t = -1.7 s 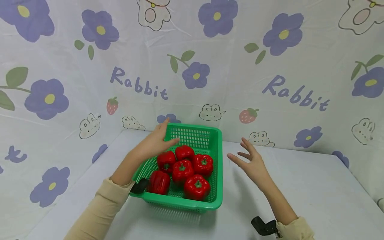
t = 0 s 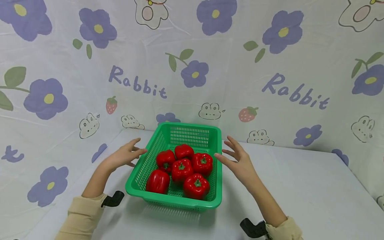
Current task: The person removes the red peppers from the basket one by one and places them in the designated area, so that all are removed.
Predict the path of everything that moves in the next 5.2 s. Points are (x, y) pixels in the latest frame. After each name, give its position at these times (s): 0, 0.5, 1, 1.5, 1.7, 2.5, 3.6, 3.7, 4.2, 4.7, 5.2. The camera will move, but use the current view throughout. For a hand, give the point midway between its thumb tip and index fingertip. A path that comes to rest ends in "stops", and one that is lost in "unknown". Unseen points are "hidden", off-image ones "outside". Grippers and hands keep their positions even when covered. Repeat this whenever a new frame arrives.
right hand: (223, 143) (218, 144) (211, 145) (207, 146) (204, 147) (191, 152) (177, 157) (176, 159) (171, 163) (165, 167) (163, 170)

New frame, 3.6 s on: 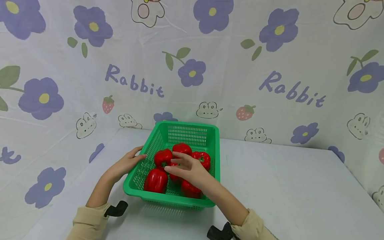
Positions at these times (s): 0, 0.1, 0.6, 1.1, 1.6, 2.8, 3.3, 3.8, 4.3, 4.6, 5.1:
right hand: (175, 156) (174, 158) (170, 162) (164, 166) (161, 169) (166, 166) (167, 171) (169, 172) (167, 174) stops

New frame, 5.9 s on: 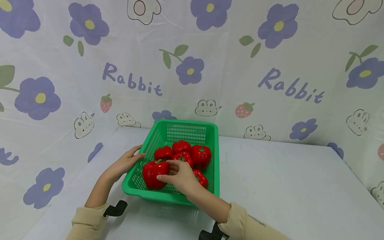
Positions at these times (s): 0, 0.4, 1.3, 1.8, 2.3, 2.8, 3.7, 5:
red bell pepper: (156, 175) (165, 167) (192, 151) (208, 142) (224, 140) (235, 143) (242, 153) (242, 156)
right hand: (168, 164) (177, 158) (201, 145) (216, 138) (231, 136) (241, 140) (247, 149) (247, 153)

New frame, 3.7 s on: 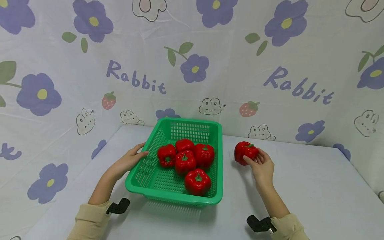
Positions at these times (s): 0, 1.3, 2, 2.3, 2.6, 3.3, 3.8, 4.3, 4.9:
right hand: (250, 149) (250, 153) (251, 152) (255, 149) (256, 147) (251, 142) (245, 142) (235, 144) (222, 149)

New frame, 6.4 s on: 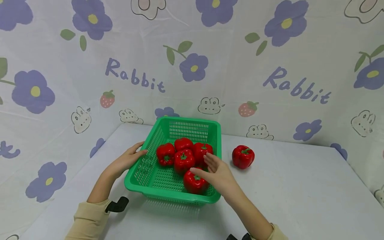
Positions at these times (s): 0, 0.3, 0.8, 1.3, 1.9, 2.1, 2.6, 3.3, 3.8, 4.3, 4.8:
red bell pepper: (196, 181) (196, 181) (196, 181) (194, 182) (193, 183) (193, 182) (190, 183) (188, 183) (186, 182) (189, 177) (198, 169)
right hand: (202, 156) (200, 159) (198, 163) (196, 168) (194, 169) (194, 169) (190, 168) (192, 174) (190, 174) (194, 168) (203, 160)

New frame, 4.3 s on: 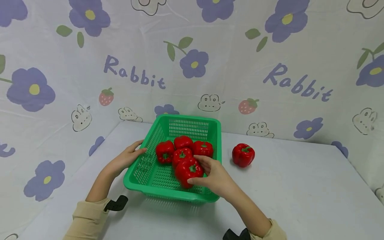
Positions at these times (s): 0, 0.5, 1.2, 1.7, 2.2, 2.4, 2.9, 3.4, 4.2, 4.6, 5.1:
red bell pepper: (189, 172) (197, 164) (216, 152) (233, 145) (248, 144) (255, 145) (268, 148) (271, 157) (271, 161) stops
right hand: (194, 163) (203, 155) (221, 145) (238, 138) (254, 137) (259, 137) (271, 141) (272, 150) (271, 153) stops

